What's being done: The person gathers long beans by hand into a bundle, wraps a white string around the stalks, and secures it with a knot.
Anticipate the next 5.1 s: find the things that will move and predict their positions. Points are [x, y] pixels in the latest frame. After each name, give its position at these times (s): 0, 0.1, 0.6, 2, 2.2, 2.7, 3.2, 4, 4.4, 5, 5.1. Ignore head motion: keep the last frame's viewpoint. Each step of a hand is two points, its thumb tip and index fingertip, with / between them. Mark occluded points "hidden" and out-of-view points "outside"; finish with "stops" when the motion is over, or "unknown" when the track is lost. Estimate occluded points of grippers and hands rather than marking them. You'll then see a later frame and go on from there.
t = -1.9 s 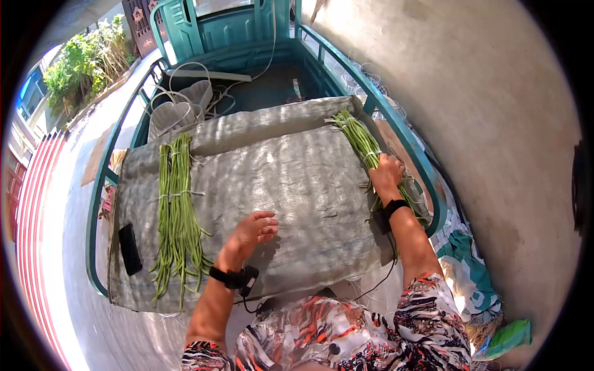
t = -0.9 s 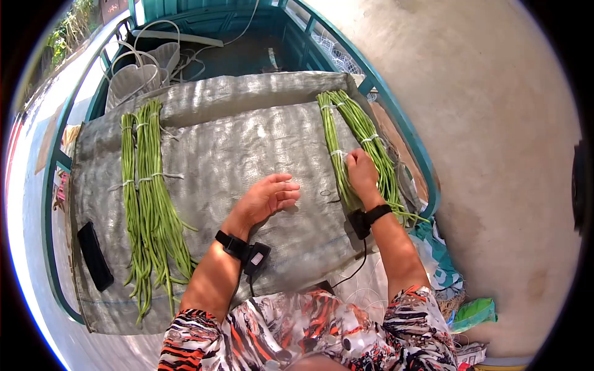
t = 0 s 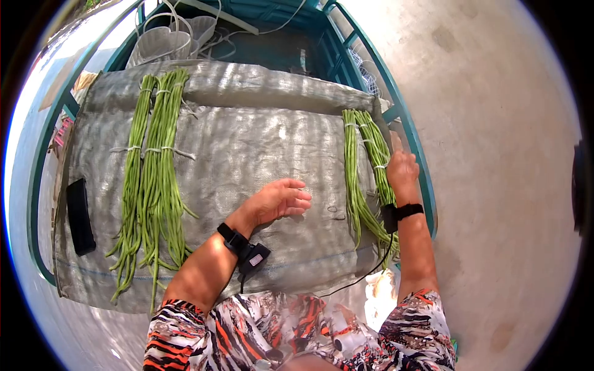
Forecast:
bunch of green long beans: [354, 181] [354, 181] [354, 181] [354, 181] [354, 181] [354, 181] [354, 181] [337, 169] [336, 168] [343, 181] [343, 181]
white string: [350, 125] [350, 125] [351, 125] [327, 123] [326, 124] [337, 108] [381, 102] [357, 133] stops
left hand: [299, 190]/[304, 186] [300, 190]/[304, 187] [300, 190]/[304, 186] [299, 191]/[303, 187] [298, 191]/[303, 187] [298, 191]/[303, 187] [299, 191]/[304, 187] [300, 177]/[303, 174] [268, 155]/[272, 156] [246, 147]/[255, 143] [242, 144]/[250, 140]
right hand: [392, 157]/[397, 154] [376, 152]/[381, 149] [364, 133]/[363, 136] [328, 115]/[330, 115] [326, 114]/[330, 116] [361, 78]/[359, 82] [406, 91]/[404, 94] [332, 170]/[339, 166] [329, 165]/[334, 162] [316, 246]/[324, 245] [337, 241]/[343, 237]

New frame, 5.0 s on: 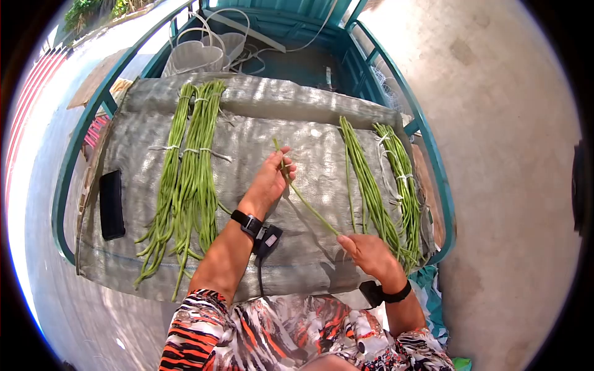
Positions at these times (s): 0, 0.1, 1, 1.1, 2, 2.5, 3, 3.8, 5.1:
bunch of green long beans: [368, 188] [368, 188] [368, 188] [368, 188] [368, 188] [361, 175] [310, 204] [308, 202] [313, 210]
left hand: [279, 152]/[287, 150] [276, 150]/[282, 147] [285, 157]/[293, 156] [285, 155]/[292, 153] [282, 155]/[289, 156] stops
right hand: [341, 243]/[349, 245] [360, 241]/[367, 238] [317, 230]/[312, 221] [326, 232]/[321, 222] [337, 224]/[335, 217] [353, 174]/[357, 170] [315, 205]/[318, 205] [319, 205]/[322, 202] [361, 171]/[366, 168]

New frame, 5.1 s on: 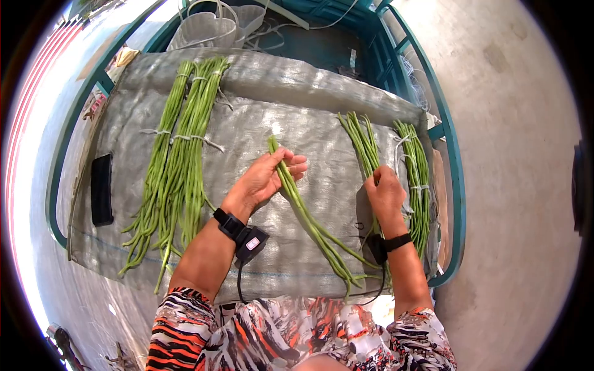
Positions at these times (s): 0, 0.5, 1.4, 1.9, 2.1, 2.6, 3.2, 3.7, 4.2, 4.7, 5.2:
right hand: [372, 177]/[378, 175] [315, 217]/[320, 212] [365, 181]/[371, 176] [324, 210]/[329, 205] [316, 220]/[320, 216] [317, 220]/[321, 217] [328, 208]/[326, 213] [335, 215]/[335, 218] [393, 236]/[401, 244] [386, 199]/[393, 195] [379, 165]/[384, 159]

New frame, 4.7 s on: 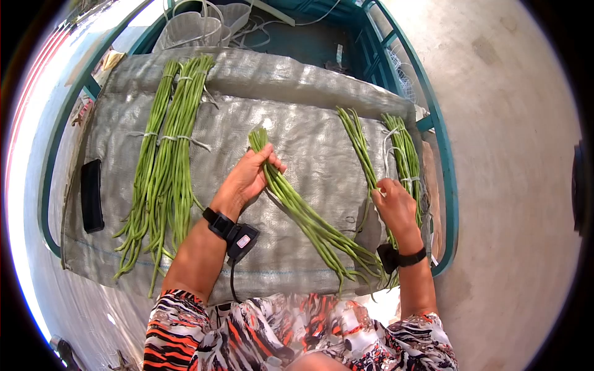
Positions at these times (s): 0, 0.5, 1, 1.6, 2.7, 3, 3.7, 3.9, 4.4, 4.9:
left hand: [270, 145]/[273, 150] [269, 146]/[273, 148] [268, 145]/[276, 144] [268, 147]/[275, 138] [264, 145]/[275, 139] [266, 143]/[275, 138] [268, 143]/[273, 145] [269, 144]/[275, 146] [268, 144]/[276, 144] [270, 145]/[278, 142]
right hand: [376, 192]/[382, 187] [368, 158]/[373, 152] [331, 177]/[332, 172] [299, 207]/[301, 201] [307, 194]/[309, 192] [301, 194]/[303, 191] [362, 166]/[366, 156] [359, 160]/[364, 155] [314, 194]/[313, 186] [295, 154]/[296, 147]

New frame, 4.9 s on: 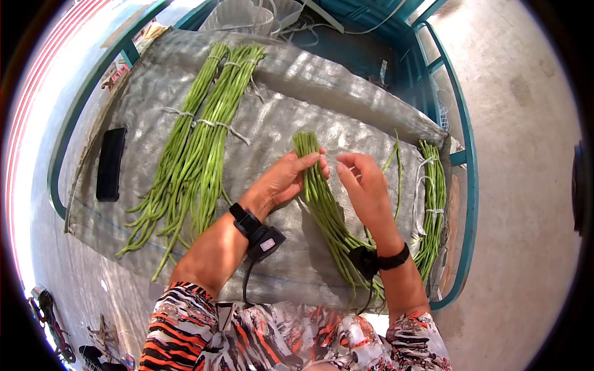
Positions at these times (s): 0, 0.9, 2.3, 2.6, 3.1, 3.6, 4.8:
right hand: [341, 168]/[343, 161] [315, 143]/[311, 144] [316, 138]/[315, 145] [325, 139]/[321, 140] [316, 146]/[317, 148] [376, 172]/[386, 173] [340, 191]/[338, 175]

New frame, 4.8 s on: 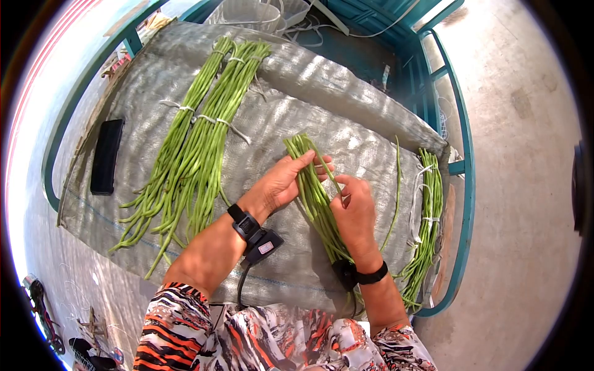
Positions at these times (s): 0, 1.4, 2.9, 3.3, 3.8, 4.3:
bunch of green long beans: [324, 218] [327, 221] [333, 227] [336, 222] [346, 228] [334, 250]
left hand: [311, 150]/[321, 156] [312, 151]/[317, 154] [305, 146]/[307, 153] [299, 140]/[301, 150] [313, 140]/[316, 149] [338, 189]/[336, 175]
right hand: [341, 196]/[339, 180] [372, 190]/[375, 190] [335, 256]/[350, 231] [355, 270]/[382, 240] [306, 191]/[321, 181] [301, 205]/[301, 185]

